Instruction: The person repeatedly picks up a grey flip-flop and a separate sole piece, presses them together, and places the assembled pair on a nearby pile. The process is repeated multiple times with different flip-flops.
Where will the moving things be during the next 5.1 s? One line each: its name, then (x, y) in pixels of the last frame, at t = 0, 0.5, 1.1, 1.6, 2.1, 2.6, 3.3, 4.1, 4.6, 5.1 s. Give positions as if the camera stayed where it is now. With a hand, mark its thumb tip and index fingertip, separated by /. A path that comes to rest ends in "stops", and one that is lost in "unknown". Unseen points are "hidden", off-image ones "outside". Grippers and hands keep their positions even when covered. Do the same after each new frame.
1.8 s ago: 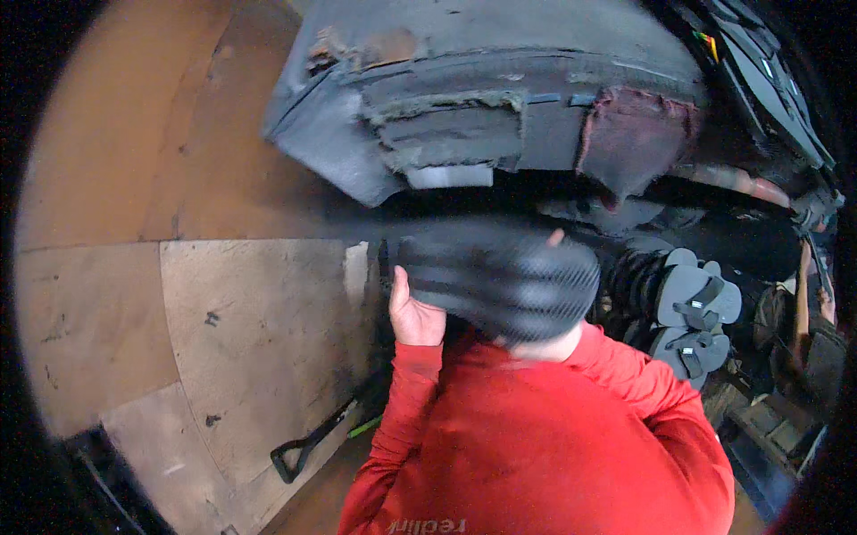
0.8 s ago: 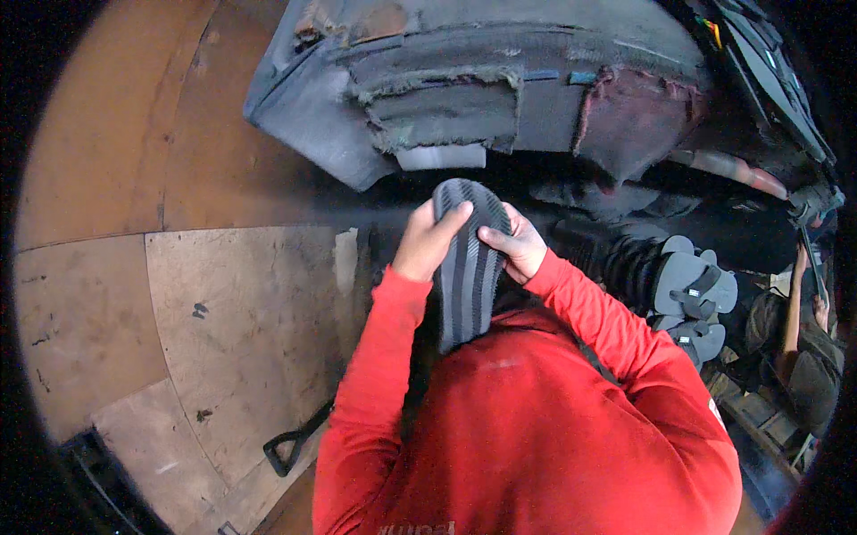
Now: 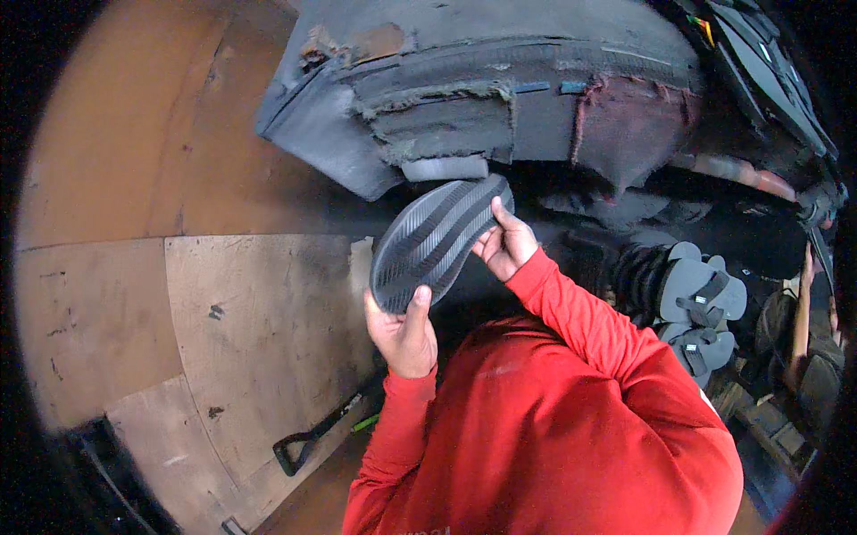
grey flip-flop: (435, 241) (465, 265) (488, 229) (467, 229) (500, 269) (464, 222) (442, 221) (490, 141) (393, 40) (393, 40)
grey flip-flop: hidden hidden hidden hidden hidden hidden hidden hidden outside (581, 79)
left hand: (424, 290)/(394, 270) (440, 289)/(424, 268) (471, 208)/(469, 200) (416, 263)/(409, 243) (445, 255)/(450, 244) (456, 202)/(446, 191) (376, 246)/(368, 227) (490, 273)/(489, 257) (433, 210)/(441, 165) (392, 308)/(440, 219)
right hand: (498, 198)/(474, 200) (476, 230)/(464, 221) (493, 260)/(503, 206) (500, 297)/(475, 277) (553, 267)/(569, 232) (454, 260)/(470, 205) (449, 259)/(413, 210) (594, 226)/(613, 174) unknown

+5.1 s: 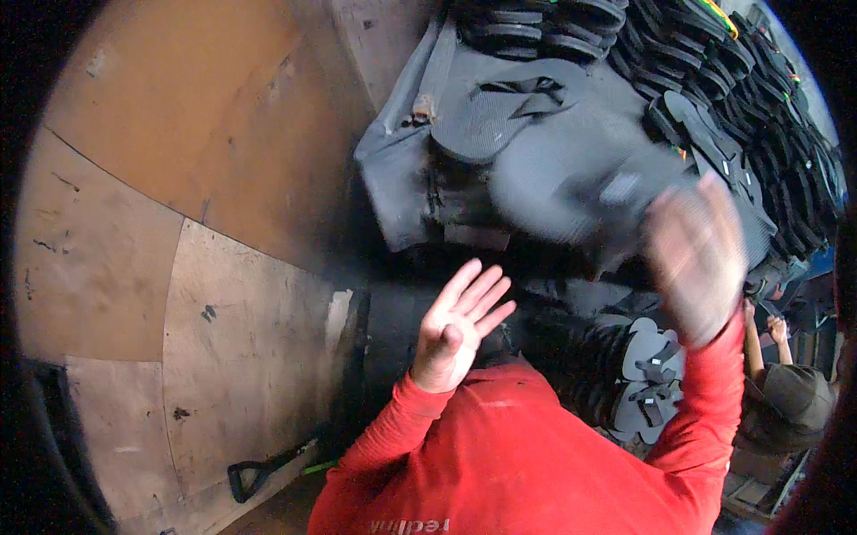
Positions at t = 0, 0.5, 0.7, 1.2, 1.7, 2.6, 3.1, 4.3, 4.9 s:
grey flip-flop: (603, 191) (465, 294) (463, 279) (464, 278) (464, 275) (471, 279) (456, 277) (455, 302) (464, 289)
left hand: (446, 326)/(476, 271) (477, 293)/(465, 276) (474, 274)/(461, 259) (474, 275)/(462, 261) (476, 270)/(463, 260) (474, 286)/(467, 269) (466, 277)/(454, 260) (440, 335)/(431, 311) (471, 301)/(457, 267)
right hand: (659, 240)/(645, 222) (462, 337)/(466, 284) (455, 327)/(460, 276) (464, 324)/(465, 276) (464, 323)/(464, 276) (474, 324)/(469, 285) (450, 331)/(452, 286) (485, 279)/(462, 271) (472, 271)/(460, 273)

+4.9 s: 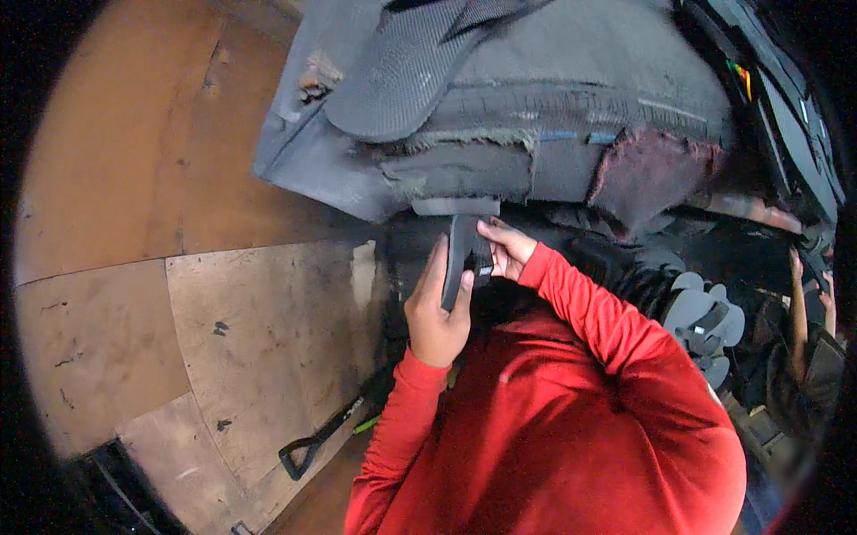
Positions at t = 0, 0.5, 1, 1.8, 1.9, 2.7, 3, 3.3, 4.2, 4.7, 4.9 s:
grey flip-flop: (463, 257) (481, 253) (450, 264) (450, 267) (450, 266) (438, 284) (453, 280) (453, 299) (474, 281) (476, 243) (468, 242)
left hand: (465, 283)/(442, 243) (483, 249)/(470, 227) (439, 294)/(423, 257) (462, 289)/(437, 251) (463, 282)/(440, 246) (405, 339)/(382, 316) (445, 316)/(418, 277) (435, 372)/(413, 340) (488, 229)/(492, 220) (481, 250)/(458, 223) (471, 245)/(455, 225)
right hand: (478, 224)/(467, 224) (503, 242)/(485, 259) (476, 229)/(464, 229) (462, 229)/(440, 230) (462, 232)/(439, 237) (471, 251)/(495, 220) (468, 246)/(489, 214) (470, 288)/(486, 214) (477, 261)/(470, 230) (482, 256)/(474, 231) (467, 276)/(465, 237)

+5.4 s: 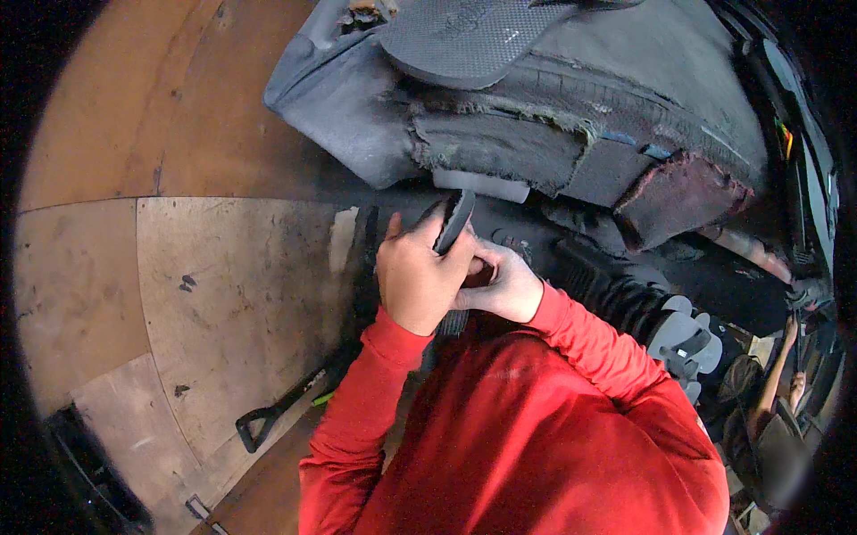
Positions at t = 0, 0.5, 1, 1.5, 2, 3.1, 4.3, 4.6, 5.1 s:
grey flip-flop: (455, 247) (453, 307) (486, 255) (483, 226) (477, 233) (451, 227) (450, 253) (450, 298) (442, 245)
left hand: (465, 228)/(461, 209) (470, 237)/(468, 227) (482, 256)/(482, 209) (494, 230)/(472, 200) (489, 208)/(468, 208) (462, 235)/(443, 212) (436, 289)/(426, 254) (416, 378)/(397, 347) (447, 287)/(421, 245)
right hand: (446, 304)/(436, 236) (462, 283)/(445, 245) (481, 280)/(494, 208) (477, 249)/(477, 219) (457, 282)/(462, 236) (477, 202)/(473, 188) (476, 233)/(481, 205) (466, 274)/(488, 213) (462, 214)/(461, 185)

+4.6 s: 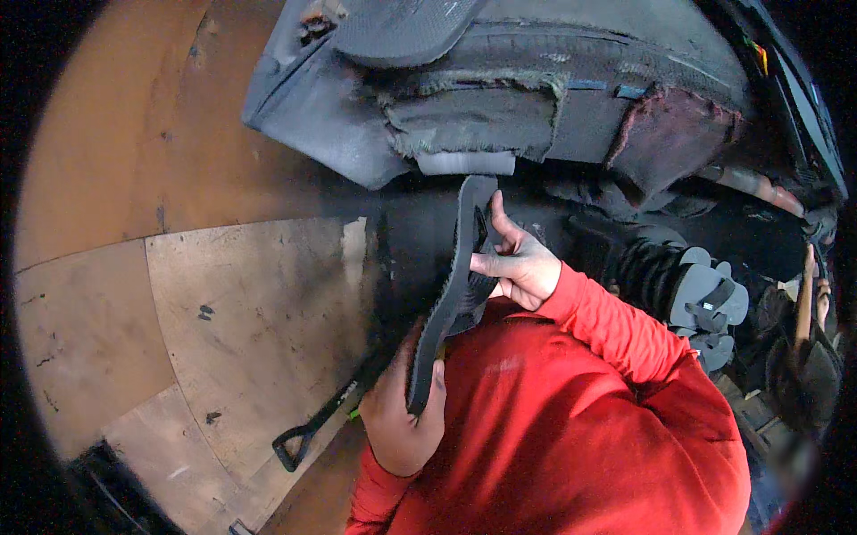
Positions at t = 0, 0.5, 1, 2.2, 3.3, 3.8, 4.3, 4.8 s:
grey flip-flop: (459, 284) (445, 234) (489, 214) (473, 263) (473, 223) (456, 278) (482, 267) (482, 246)
left hand: (435, 368)/(412, 340) (454, 272)/(422, 236) (486, 201)/(478, 196) (464, 281)/(440, 243) (481, 249)/(458, 197) (460, 236)/(443, 192) (484, 219)/(480, 187) (478, 258)/(470, 191)
right hand: (472, 258)/(486, 196) (460, 200)/(456, 174) (507, 200)/(502, 203) (479, 281)/(486, 193) (483, 267)/(471, 201) (461, 289)/(445, 203) (481, 245)/(467, 196) (492, 276)/(488, 187)

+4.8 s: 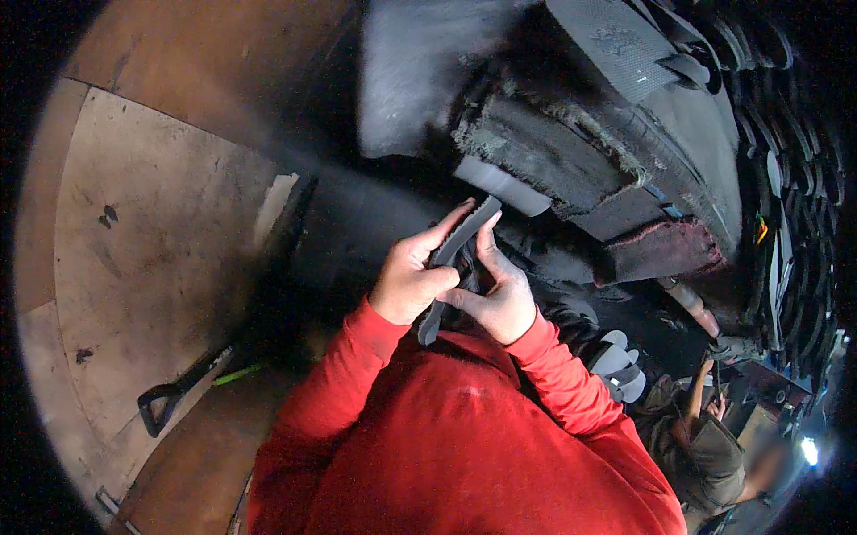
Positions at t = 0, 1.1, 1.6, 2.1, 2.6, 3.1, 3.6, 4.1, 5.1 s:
grey flip-flop: (453, 265) (466, 236) (489, 252) (385, 235) (506, 266) (380, 264) (429, 270) (479, 239) (438, 279)
left hand: (449, 276)/(466, 206) (475, 249)/(468, 213) (440, 237)/(442, 219) (246, 345)/(262, 272) (417, 239)/(427, 220) (306, 357)/(281, 326) (429, 214)/(441, 219) (460, 237)/(462, 210) (457, 229)/(455, 215)
right hand: (445, 296)/(482, 211) (448, 289)/(466, 232) (450, 283)/(436, 236) (289, 342)/(244, 303) (546, 296)/(546, 278) (462, 232)/(440, 207) (471, 231)/(454, 224) (525, 270)/(504, 258) (478, 238)/(465, 226)

